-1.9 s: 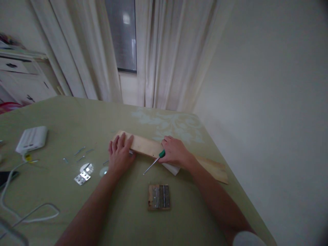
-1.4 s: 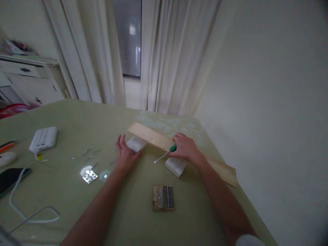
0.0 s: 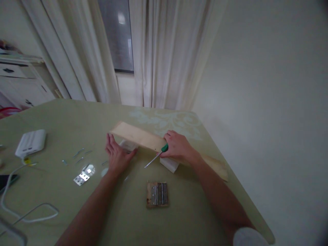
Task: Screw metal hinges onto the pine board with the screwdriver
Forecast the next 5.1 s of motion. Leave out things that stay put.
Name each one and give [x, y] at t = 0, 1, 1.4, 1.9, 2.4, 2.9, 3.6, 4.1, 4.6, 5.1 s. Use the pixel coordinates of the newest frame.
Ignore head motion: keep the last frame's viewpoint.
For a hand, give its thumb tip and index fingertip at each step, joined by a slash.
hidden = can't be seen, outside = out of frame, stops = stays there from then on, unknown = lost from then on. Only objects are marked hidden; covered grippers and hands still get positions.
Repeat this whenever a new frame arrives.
long pine board: [167, 146] [162, 153] [162, 152] [161, 151] [162, 150] [161, 151] [157, 154] [158, 154] [160, 155] [161, 158]
green-handled screwdriver: [161, 152] [164, 143] [161, 188] [155, 174] [172, 186] [179, 162] [177, 164] [192, 162] [198, 161] [200, 171]
white support block: [128, 146] [126, 151] [123, 161] stops
white support block: [169, 164] [169, 164] [169, 164] [171, 166] [178, 166] [178, 166] [181, 168] [198, 170] [203, 169] [203, 169]
left hand: [136, 147]/[111, 134] [132, 150]/[125, 137] [132, 150]/[125, 136] [132, 150]/[124, 137] [132, 150]/[125, 136] [130, 155]/[120, 142] [127, 159]/[118, 147] [128, 159]/[118, 147] [127, 160]/[120, 148] [151, 198]/[151, 174]
right hand: [158, 155]/[165, 143] [158, 146]/[165, 137] [160, 188]/[160, 175] [162, 176]/[161, 166] [178, 188]/[174, 174] [182, 170]/[176, 147] [180, 171]/[172, 149] [197, 174]/[191, 154] [202, 172]/[196, 154] [192, 172]/[191, 161]

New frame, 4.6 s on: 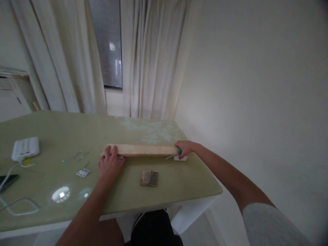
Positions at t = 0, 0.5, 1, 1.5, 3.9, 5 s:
green-handled screwdriver: [177, 153] [177, 155] [175, 164] [173, 168] [169, 177] [143, 143]
small wood block with hinges: [149, 178] [149, 178] [145, 176] [114, 165] [95, 151] [95, 151]
left hand: [123, 155]/[116, 147] [144, 178]/[143, 162] [150, 183]/[152, 172] [120, 169]/[121, 160] [88, 175]/[83, 175] [94, 174]/[90, 175]
right hand: [180, 160]/[176, 149] [172, 156]/[171, 150] [170, 165]/[170, 167] [167, 170]/[168, 169] [164, 176]/[166, 173] [140, 142]/[142, 137]

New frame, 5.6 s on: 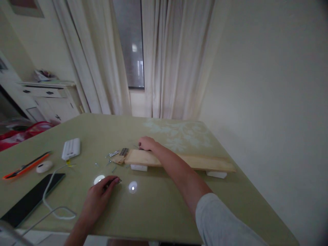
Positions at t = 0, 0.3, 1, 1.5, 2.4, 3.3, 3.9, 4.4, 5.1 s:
silver metal hinge: [113, 182] [141, 166] [186, 127] [180, 123] [179, 169] [178, 168] [175, 167] stops
left hand: [118, 180]/[119, 180] [144, 166]/[142, 166] [184, 127]/[183, 130] [176, 124]/[173, 123] [174, 171]/[175, 168] [171, 171]/[177, 166] [169, 169]/[173, 167] [170, 167]/[171, 164] [169, 167]/[171, 165]
right hand: [136, 148]/[138, 145] [149, 146]/[146, 150] [189, 124]/[188, 122] [177, 123]/[180, 115] [184, 170]/[182, 173] [180, 171]/[180, 169] [179, 170]/[176, 167] stops

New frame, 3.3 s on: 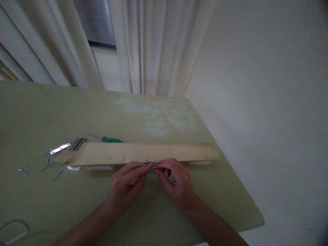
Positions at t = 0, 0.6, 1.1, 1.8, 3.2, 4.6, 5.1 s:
green-handled screwdriver: [104, 139] [104, 139] [104, 139] [104, 139] [104, 139] [137, 103] [178, 137]
left hand: [145, 172]/[153, 166] [143, 169]/[149, 163] [144, 166]/[147, 158] [143, 165]/[147, 159] [125, 151]/[127, 149] [88, 132]/[90, 128] [144, 156]/[145, 156]
right hand: [158, 171]/[157, 169] [157, 166]/[153, 163] [157, 166]/[153, 161] [157, 166]/[154, 161] [163, 167]/[161, 159] [136, 108]/[140, 106] [178, 143]/[179, 142]

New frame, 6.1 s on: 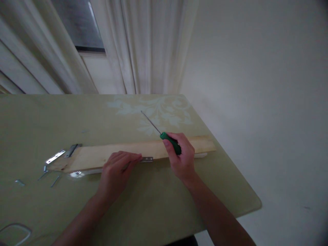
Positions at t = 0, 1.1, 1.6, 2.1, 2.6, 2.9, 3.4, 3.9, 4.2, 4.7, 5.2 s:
green-handled screwdriver: [162, 135] [151, 155] [156, 121] [147, 133] [141, 134] [141, 134] [137, 132] [139, 134] [141, 140] [140, 142] [135, 137]
right hand: [166, 141]/[165, 136] [150, 161]/[153, 156] [170, 120]/[186, 109] [136, 115]/[145, 111] [130, 119]/[137, 114] [127, 119]/[136, 111] [130, 132]/[124, 114] [135, 131]/[121, 121] [130, 130]/[130, 124] [132, 130]/[131, 126] [131, 135]/[120, 123]

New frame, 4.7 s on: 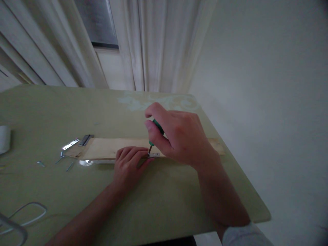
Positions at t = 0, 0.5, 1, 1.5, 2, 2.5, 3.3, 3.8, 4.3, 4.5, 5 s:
green-handled screwdriver: [153, 138] [149, 133] [151, 133] [150, 136] [145, 136] [145, 140] [146, 139] [151, 142] [143, 142] [147, 140] [151, 137]
small screw: [149, 154] [148, 155] [147, 154] [148, 155] [147, 156] [147, 155] [147, 155] [148, 155] [137, 166] [139, 165] [139, 165]
left hand: [150, 157]/[148, 155] [149, 156]/[148, 155] [150, 156]/[148, 155] [150, 157]/[148, 155] [151, 157]/[149, 155] [148, 156]/[147, 154] [148, 155]/[148, 154] [149, 157]/[148, 153] [143, 156]/[150, 150] stops
right hand: [146, 126]/[145, 122] [144, 131]/[136, 118] [142, 132]/[135, 115] [137, 129]/[141, 113] [146, 132]/[130, 109] [145, 137]/[120, 114] [144, 135]/[128, 111] [150, 128]/[149, 129] [131, 131]/[127, 124] [128, 124]/[154, 124] [135, 124]/[151, 117]

